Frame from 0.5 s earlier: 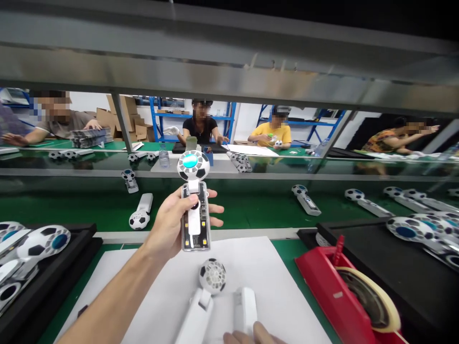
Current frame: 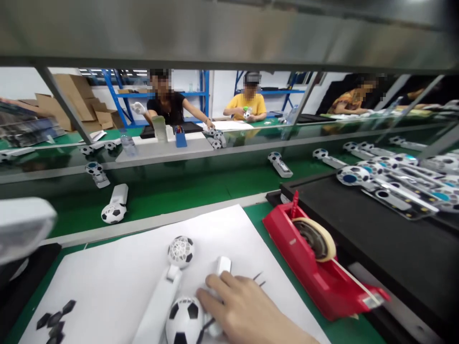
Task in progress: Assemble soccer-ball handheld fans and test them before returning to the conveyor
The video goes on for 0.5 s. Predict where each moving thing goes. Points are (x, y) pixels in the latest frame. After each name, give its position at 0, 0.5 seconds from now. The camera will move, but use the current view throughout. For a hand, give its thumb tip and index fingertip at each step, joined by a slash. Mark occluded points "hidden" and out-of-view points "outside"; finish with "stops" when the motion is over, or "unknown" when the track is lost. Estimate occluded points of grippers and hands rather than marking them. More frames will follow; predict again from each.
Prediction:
soccer-ball handheld fan: (201, 301) (229, 288)
right hand: (214, 309)/(201, 296) (223, 300)/(235, 295)

